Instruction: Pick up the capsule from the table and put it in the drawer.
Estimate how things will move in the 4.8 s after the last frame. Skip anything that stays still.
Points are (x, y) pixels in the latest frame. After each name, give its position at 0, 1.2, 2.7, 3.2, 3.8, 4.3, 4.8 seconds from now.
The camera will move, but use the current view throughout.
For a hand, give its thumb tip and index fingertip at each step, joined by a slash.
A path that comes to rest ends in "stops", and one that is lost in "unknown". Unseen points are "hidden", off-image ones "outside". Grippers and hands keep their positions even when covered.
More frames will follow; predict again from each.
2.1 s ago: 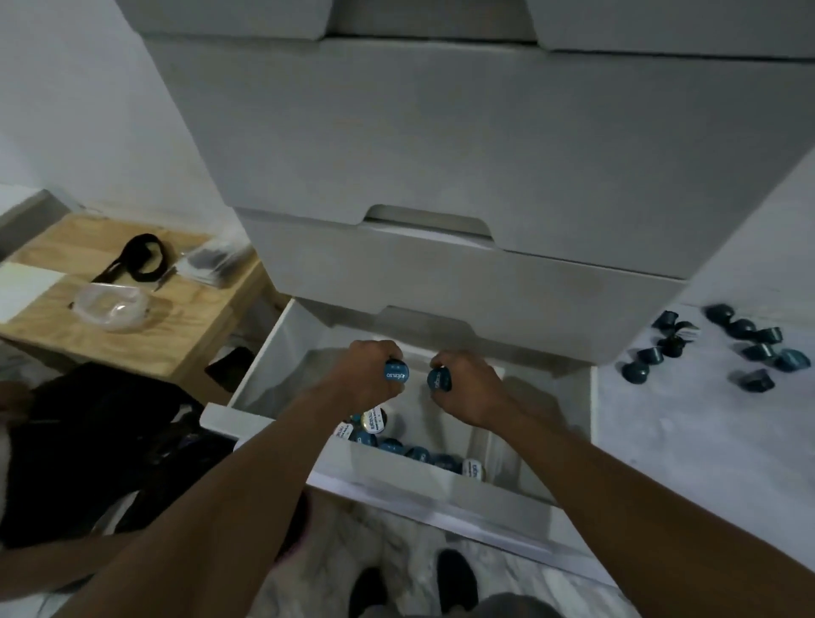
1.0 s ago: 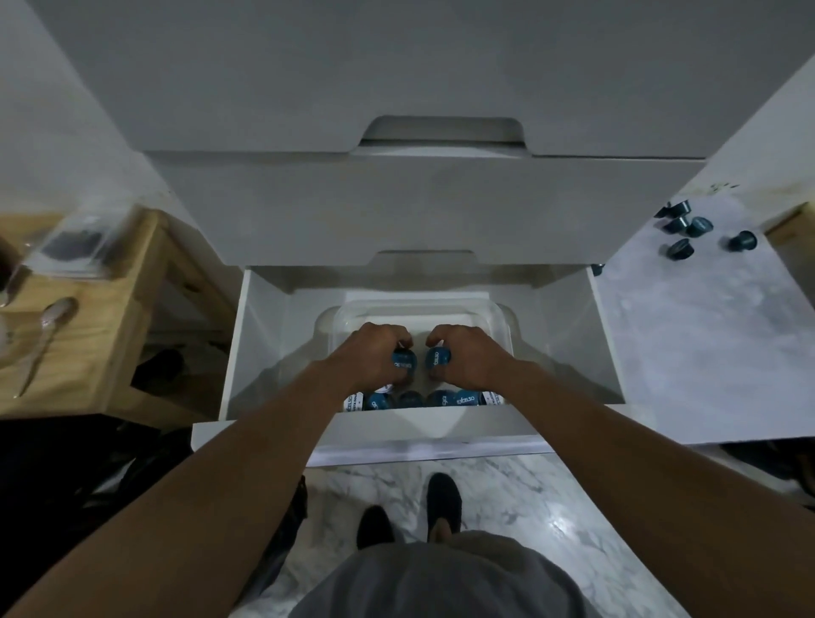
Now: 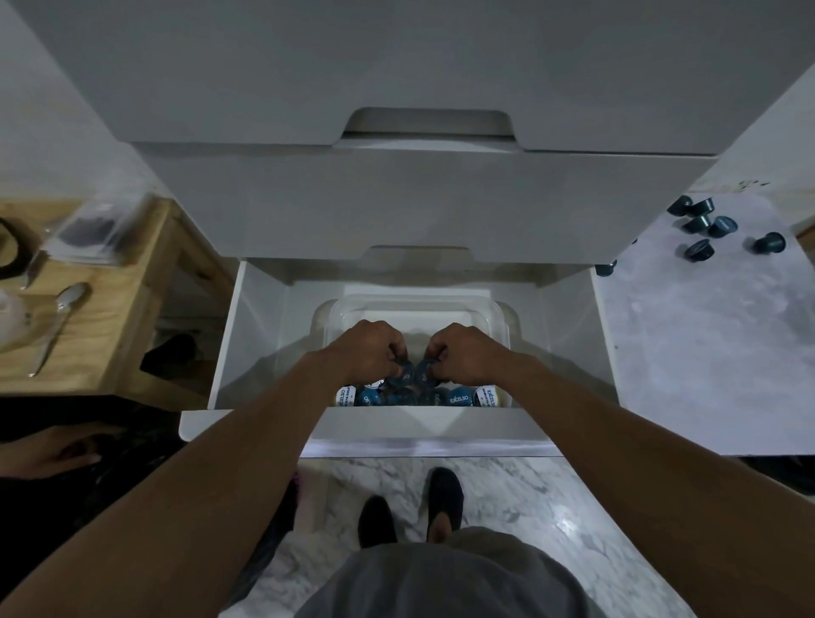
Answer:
teal coffee capsule: (722, 226) (722, 226) hidden hidden hidden (749, 235) (811, 292)
teal coffee capsule: (769, 243) (769, 243) (769, 243) (765, 241) (756, 242) (786, 250) outside
left hand: (401, 372)/(402, 358) (478, 380)/(478, 358) outside (737, 227)/(742, 219) (741, 220)/(743, 213) (764, 234)/(755, 226) outside
right hand: (428, 371)/(425, 362) (631, 389)/(652, 345) outside (774, 232)/(767, 227) (765, 236)/(760, 228) (786, 252)/(785, 240) outside

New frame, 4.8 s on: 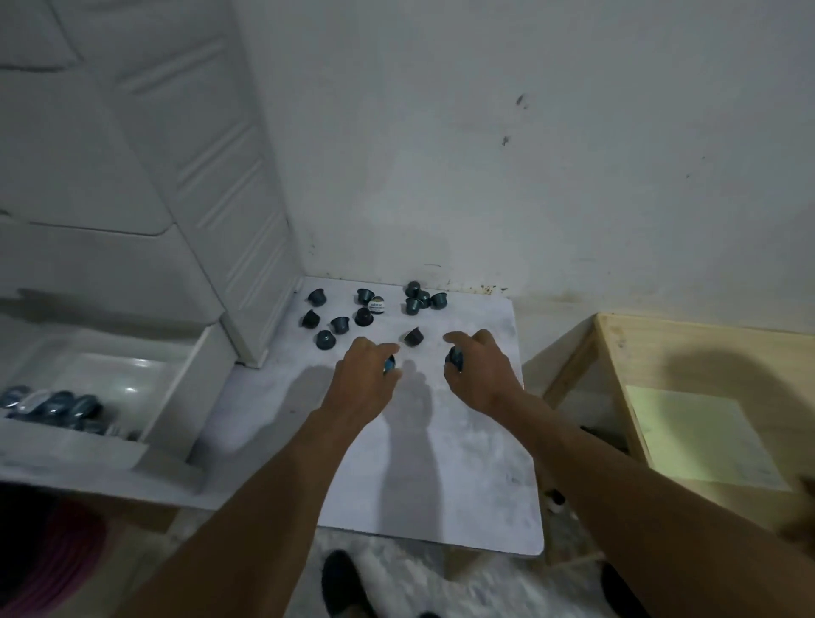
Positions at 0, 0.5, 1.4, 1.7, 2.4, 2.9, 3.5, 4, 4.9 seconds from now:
teal coffee capsule: (388, 364) (178, 456) outside outside (18, 349) (45, 368) (62, 376) (56, 392) hidden
teal coffee capsule: (455, 358) (315, 379) (63, 385) (87, 343) (126, 368) (131, 386) (141, 391) (128, 408) (127, 409)
left hand: (400, 365)/(395, 339) (245, 439)/(214, 402) outside (16, 366)/(5, 337) (68, 375)/(86, 353) (89, 392)/(116, 364) (105, 385)/(127, 372) (95, 398)/(117, 393) (77, 332)/(100, 316)
right hand: (447, 363)/(446, 336) (286, 413)/(304, 361) (43, 422)/(47, 383) (68, 366)/(71, 336) (95, 377)/(115, 355) (99, 391)/(120, 374) (120, 383)/(136, 375) (117, 391)/(123, 386) (110, 349)/(140, 337)

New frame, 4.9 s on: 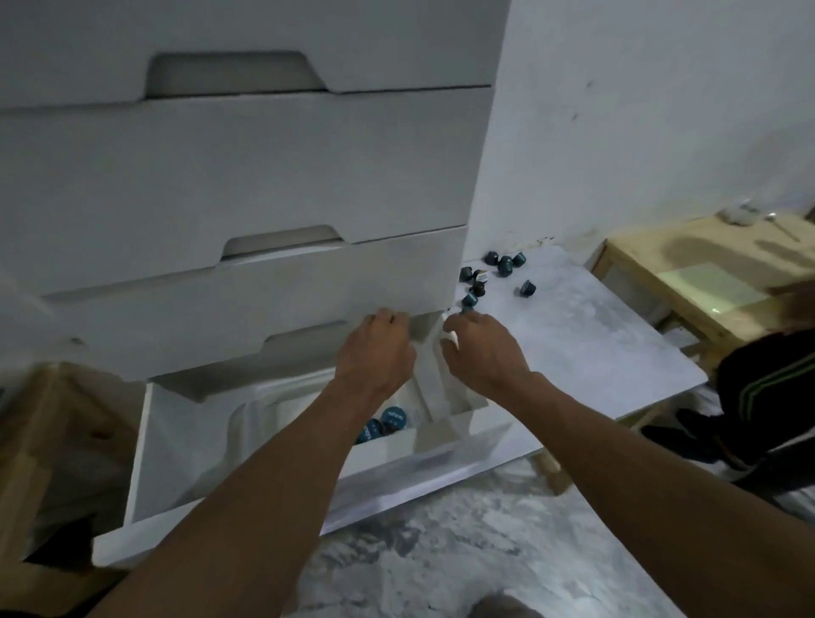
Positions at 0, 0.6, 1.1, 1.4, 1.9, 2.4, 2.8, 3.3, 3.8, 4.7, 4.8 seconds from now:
teal capsule with white label: (468, 310) (468, 310) (468, 310) (468, 310) (468, 310) (471, 309) (467, 311) (483, 306) (503, 301) (523, 349) (491, 363)
teal coffee capsule: (469, 301) (469, 301) (469, 301) (469, 301) (472, 298) (467, 307) (475, 310) (495, 301) (526, 294) (561, 331) (539, 339)
left hand: (406, 335)/(401, 320) (590, 319)/(572, 306) (540, 314)/(527, 305) (503, 307)/(496, 306) (477, 301)/(461, 291) (478, 300)/(473, 311) (478, 307)/(465, 296) (497, 298)/(482, 294) (521, 306)/(502, 290) (546, 368)/(538, 347) (513, 386)/(504, 365)
right hand: (446, 335)/(447, 323) (633, 316)/(632, 298) (589, 315)/(582, 301) (550, 292)/(542, 281) (487, 280)/(477, 278) (480, 293)/(474, 295) (488, 303)/(474, 294) (507, 298)/(498, 288) (542, 297)/(527, 279) (584, 347)/(565, 319) (564, 357)/(543, 330)

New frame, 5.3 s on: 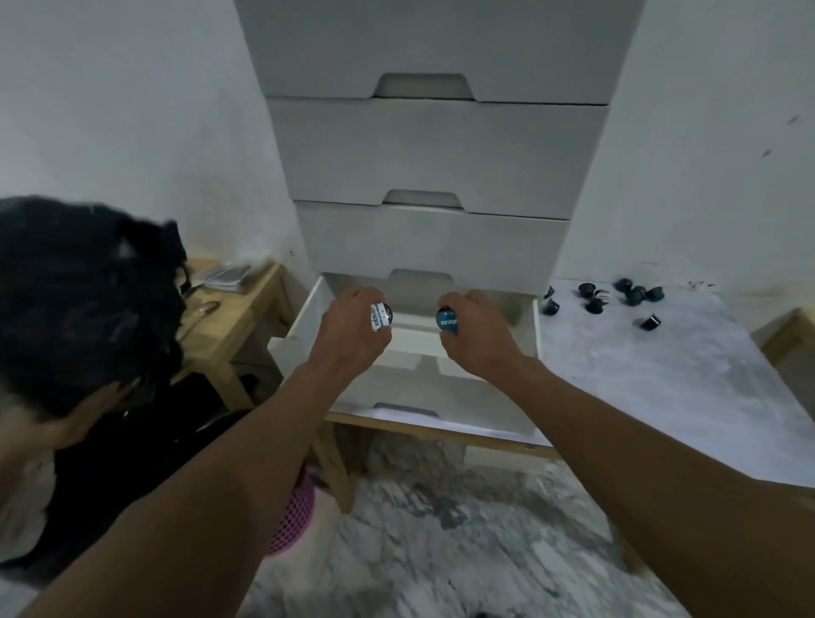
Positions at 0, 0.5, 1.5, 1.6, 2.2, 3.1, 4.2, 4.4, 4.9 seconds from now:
teal capsule with white label: (381, 316) (365, 290) (385, 333) (386, 333) (378, 334) (372, 331) hidden hidden hidden
teal coffee capsule: (447, 320) (413, 295) (403, 331) (404, 331) (400, 334) (388, 341) hidden hidden hidden
left hand: (384, 323)/(382, 310) (367, 299)/(368, 293) (384, 336)/(388, 321) (385, 336)/(387, 324) (379, 333)/(380, 325) (371, 327)/(373, 317) (438, 347)/(439, 326) (496, 366)/(495, 346) (687, 387)/(672, 367)
right hand: (448, 335)/(441, 312) (413, 307)/(408, 287) (401, 342)/(402, 323) (400, 338)/(403, 323) (404, 338)/(401, 327) (395, 340)/(396, 326) (480, 358)/(503, 341) (546, 374)/(568, 357) (754, 400)/(769, 378)

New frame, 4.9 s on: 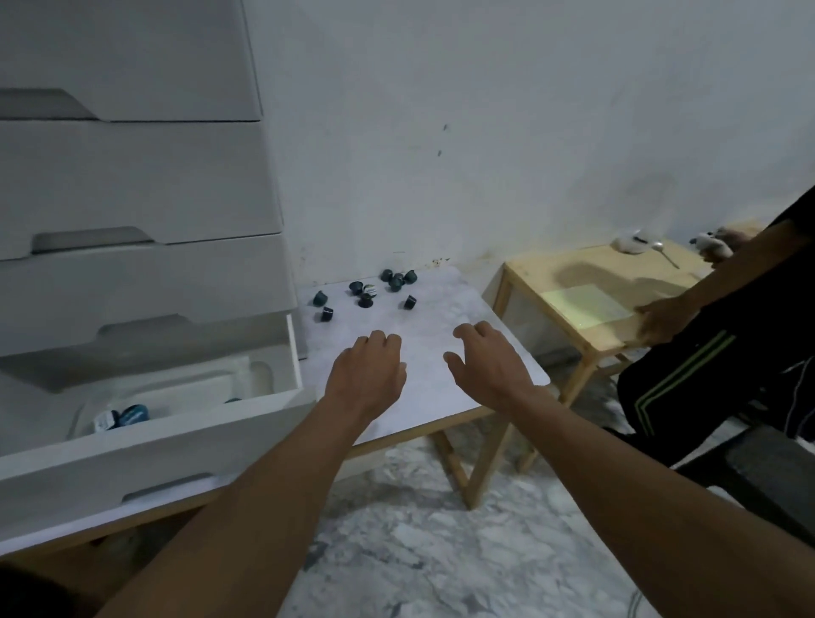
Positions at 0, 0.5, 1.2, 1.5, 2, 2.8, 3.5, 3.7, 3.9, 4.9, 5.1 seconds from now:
teal coffee capsule: (365, 301) (365, 301) (365, 301) (369, 301) (376, 302) (381, 288) (399, 309) (414, 327) (408, 347) (117, 437) (94, 435)
teal coffee capsule: (409, 302) (409, 302) (409, 302) (407, 301) (403, 300) (410, 288) (434, 304) (445, 317) (438, 327) (194, 402) (163, 407)
left hand: (403, 358)/(393, 344) (411, 313)/(399, 312) (379, 296)/(378, 298) (373, 290)/(370, 284) (374, 299)/(372, 296) (388, 291)/(378, 279) (411, 316)/(398, 301) (428, 335)/(410, 319) (423, 355)/(404, 337) (145, 440)/(109, 418) (122, 438)/(90, 416)
right hand: (447, 351)/(456, 330) (441, 315)/(446, 300) (409, 292)/(410, 286) (407, 293)/(403, 290) (403, 299)/(405, 299) (410, 293)/(409, 283) (426, 313)/(427, 294) (438, 327)/(438, 309) (433, 339)/(430, 317) (180, 429)/(185, 390) (153, 429)/(156, 394)

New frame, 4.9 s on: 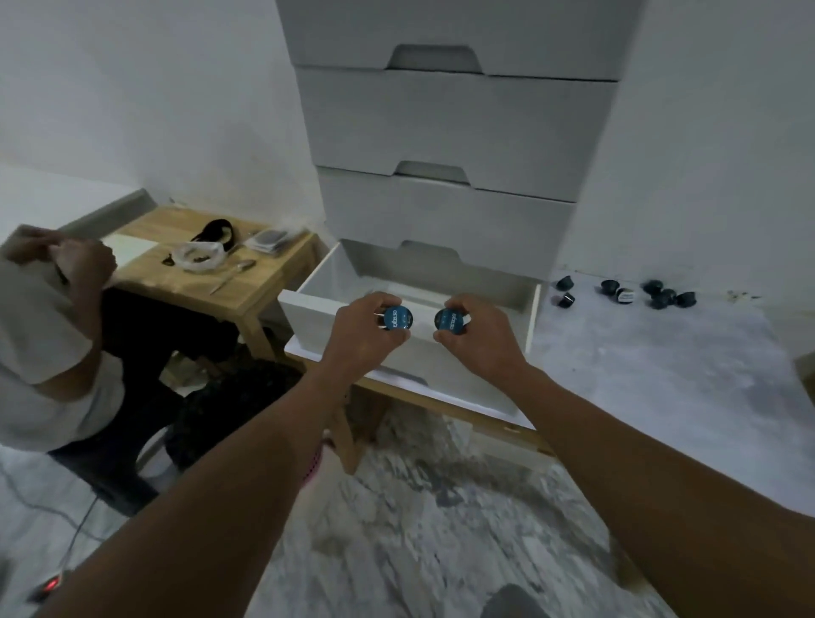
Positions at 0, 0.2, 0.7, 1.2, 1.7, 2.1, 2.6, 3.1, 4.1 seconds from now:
teal coffee capsule: (397, 319) (384, 310) (386, 270) (402, 284) (410, 296) (410, 303) (411, 308) (410, 312) (408, 315)
teal coffee capsule: (450, 320) (428, 313) (424, 277) (430, 296) (434, 308) (434, 309) (432, 313) (429, 317) (427, 321)
left hand: (411, 330)/(397, 304) (397, 322)/(386, 297) (393, 282)/(390, 265) (405, 291)/(411, 278) (407, 308)/(419, 295) (411, 312)/(420, 301) (408, 306)/(416, 304) (407, 309)/(414, 310) (404, 297)/(404, 291)
right hand: (433, 335)/(446, 308) (415, 326)/(425, 302) (414, 288)/(421, 276) (420, 304)/(428, 292) (425, 318)/(433, 304) (424, 313)/(434, 303) (435, 310)/(436, 307) (429, 316)/(431, 315) (436, 310)/(443, 304)

